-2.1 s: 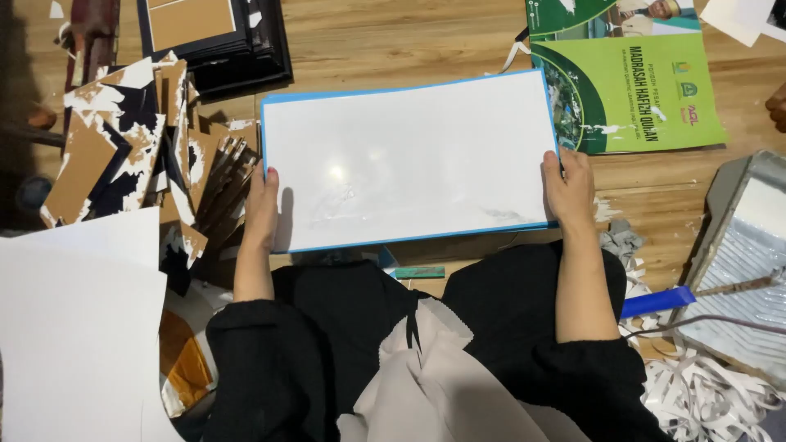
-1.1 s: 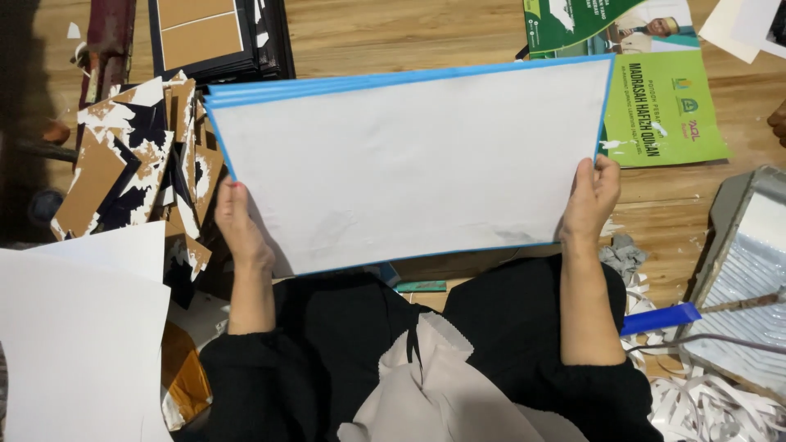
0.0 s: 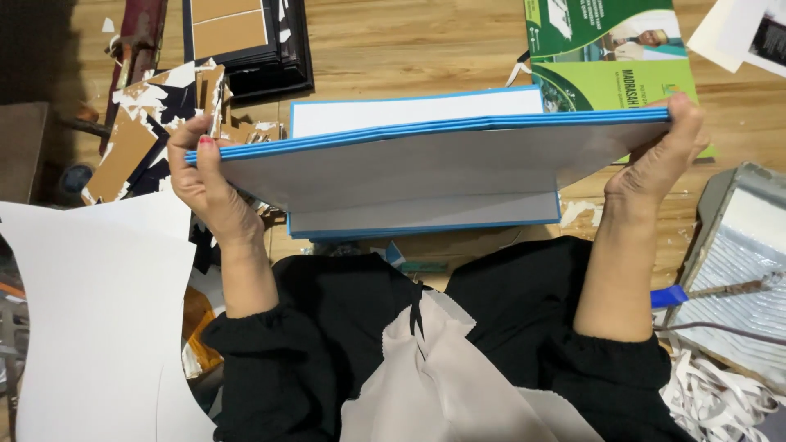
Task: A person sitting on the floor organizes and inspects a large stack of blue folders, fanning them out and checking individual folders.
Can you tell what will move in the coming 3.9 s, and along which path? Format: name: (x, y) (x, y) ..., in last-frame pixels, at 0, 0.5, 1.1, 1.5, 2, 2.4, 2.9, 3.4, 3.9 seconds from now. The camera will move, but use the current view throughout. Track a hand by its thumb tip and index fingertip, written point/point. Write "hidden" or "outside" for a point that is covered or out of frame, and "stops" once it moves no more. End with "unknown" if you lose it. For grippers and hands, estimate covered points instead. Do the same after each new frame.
left hand: (211, 141)/(204, 120) (266, 190)/(259, 179) (292, 177)/(293, 179) (293, 169)/(285, 167) (408, 168)/(377, 135) (413, 182)/(381, 141) (403, 188)/(375, 141) (408, 181)/(379, 148) (350, 172)/(312, 145)
right hand: (685, 104)/(660, 116) (605, 144)/(584, 134) (556, 139)/(554, 139) (547, 134)/(549, 135) (453, 146)/(489, 109) (518, 134)/(492, 115) (424, 141)/(441, 104) (456, 153)/(488, 115) (502, 145)/(539, 115)

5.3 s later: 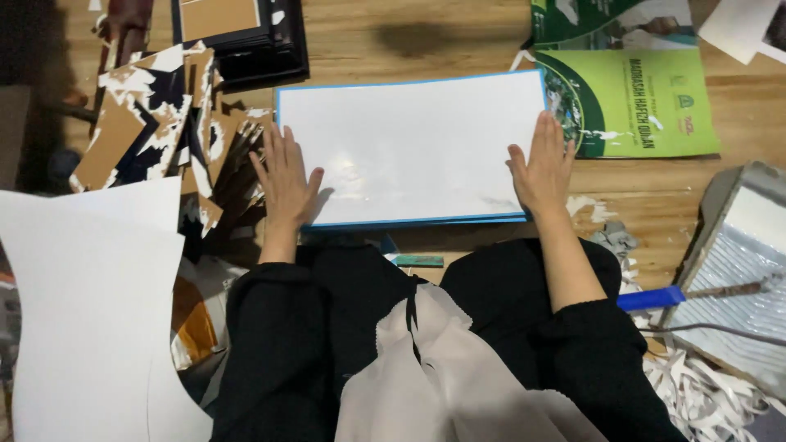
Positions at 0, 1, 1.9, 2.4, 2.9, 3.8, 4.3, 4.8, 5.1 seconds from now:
small blue paper scrap: hidden hidden hidden hidden (559, 98) (690, 34) outside stops
left hand: (326, 167)/(289, 129) (272, 243)/(271, 249) (261, 241)/(275, 248) (270, 242)/(265, 242) (245, 251)/(259, 251) (271, 242)/(268, 247) (245, 247)/(261, 252) (249, 239)/(270, 248) (259, 238)/(261, 241)
right hand: (509, 148)/(542, 116) (529, 146)/(529, 138) (541, 151)/(539, 142) (537, 154)/(538, 142) (559, 117)/(566, 98) (679, 59)/(700, 46) (467, 146)/(487, 106) (460, 153)/(481, 118) (460, 152)/(481, 116)

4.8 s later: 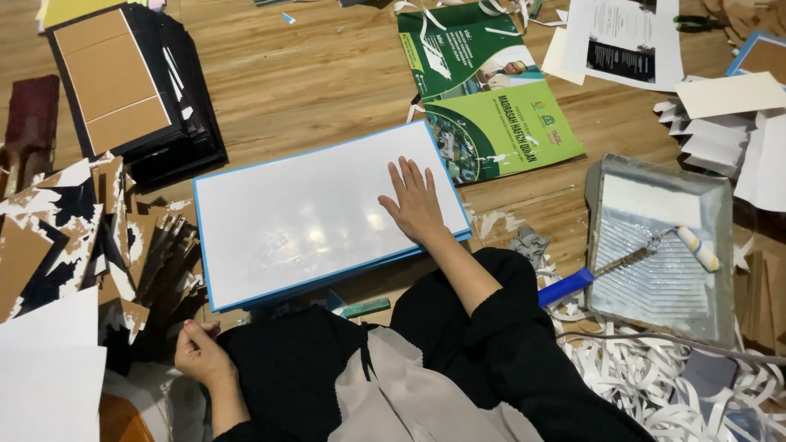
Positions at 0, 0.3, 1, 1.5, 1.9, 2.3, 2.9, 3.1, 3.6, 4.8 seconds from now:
stack of blue-edged white folders: (328, 215) (328, 215) (328, 215) (328, 215) (328, 215) (328, 215) (328, 215) (328, 215) (336, 204) (343, 210)
left hand: (185, 322)/(210, 326) (197, 318)/(199, 321) (327, 230)/(287, 211) (260, 235)/(219, 224) (224, 222)/(179, 217) (232, 230)/(175, 210) (349, 236)/(308, 206) (348, 236)/(302, 203) (241, 241)/(210, 234) (228, 238)/(209, 242)
right hand: (382, 197)/(393, 165) (382, 197)/(393, 164) (333, 218)/(356, 187) (383, 193)/(410, 167) (406, 185)/(433, 163) (397, 199)/(429, 167) (348, 240)/(361, 203) (349, 228)/(375, 196) (437, 204)/(461, 184) (454, 201)/(464, 196)

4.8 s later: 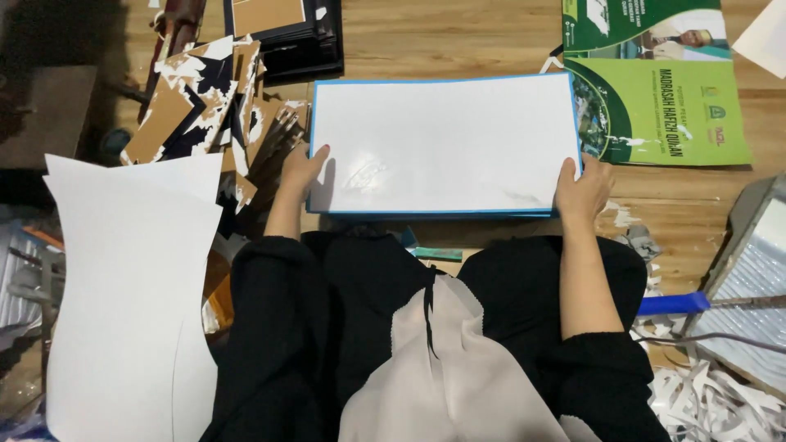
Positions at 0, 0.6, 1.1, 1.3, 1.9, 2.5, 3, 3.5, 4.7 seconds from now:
stack of blue-edged white folders: (445, 145) (437, 152) (441, 153) (455, 106) (482, 173) (481, 175) (473, 173) stops
left hand: (327, 150)/(308, 151) (321, 111)/(299, 129) (275, 113)/(277, 123) (227, 118)/(236, 99) (261, 163)/(261, 146) (491, 175)/(475, 163) (487, 165)/(470, 160) (480, 162)/(471, 160) (472, 149)/(473, 153)
right hand: (567, 163)/(581, 160) (575, 158)/(575, 158) (598, 163)/(606, 160) (666, 146)/(695, 115) (670, 190)/(676, 166) (498, 218)/(508, 185) (500, 209)/(505, 184) (494, 210)/(502, 180) (492, 204)/(503, 166)

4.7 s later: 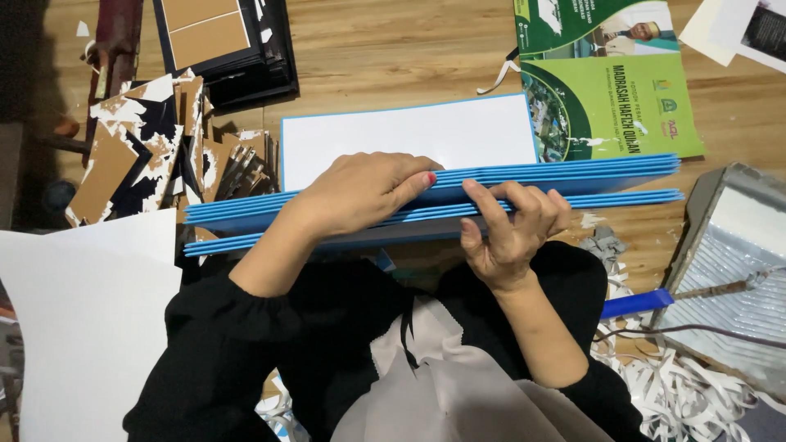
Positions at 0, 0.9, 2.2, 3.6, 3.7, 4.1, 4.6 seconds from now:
stack of blue-edged white folders: (432, 203) (432, 203) (434, 208) (418, 228) (420, 213) (446, 190) (441, 193)
left hand: (429, 172)/(432, 169) (423, 162)/(430, 165) (418, 169)/(428, 183) (364, 244)/(335, 223) (371, 226)/(345, 205) (396, 140)/(359, 139) (247, 263)/(259, 194)
right hand: (456, 224)/(465, 180) (457, 229)/(464, 192) (446, 214)/(461, 178) (443, 227)/(466, 197) (447, 214)/(469, 186) (469, 202)/(476, 164) (471, 204)/(486, 156)

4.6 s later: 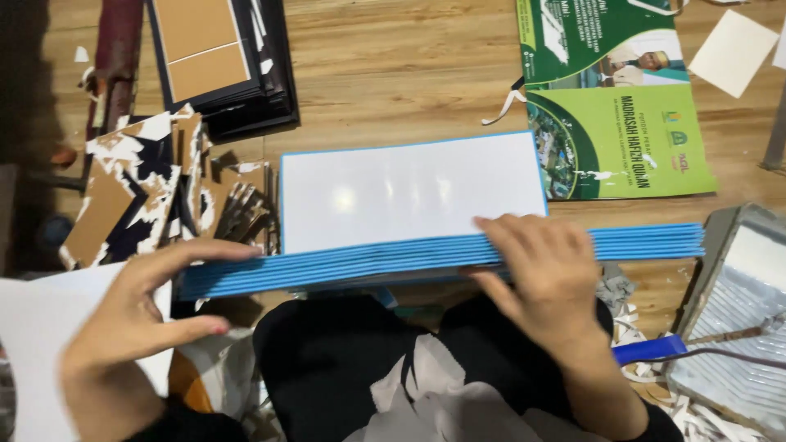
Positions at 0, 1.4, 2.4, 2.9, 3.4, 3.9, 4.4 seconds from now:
stack of blue-edged white folders: (436, 255) (404, 204) (402, 212) (458, 232) (458, 232) (403, 221) (409, 220)
single blue-edged white folder: hidden hidden (409, 204) (192, 233) (120, 338) stops
left hand: (229, 333)/(243, 257) (280, 245)/(243, 232) (276, 235)/(257, 225) outside outside (277, 242)/(264, 228) (294, 217)/(272, 222)
right hand: (468, 262)/(483, 215) (541, 192)/(577, 194) (544, 202)/(558, 197) (384, 236)/(391, 172) (465, 232)/(488, 200) (529, 214)/(552, 203) (526, 202)/(540, 209)

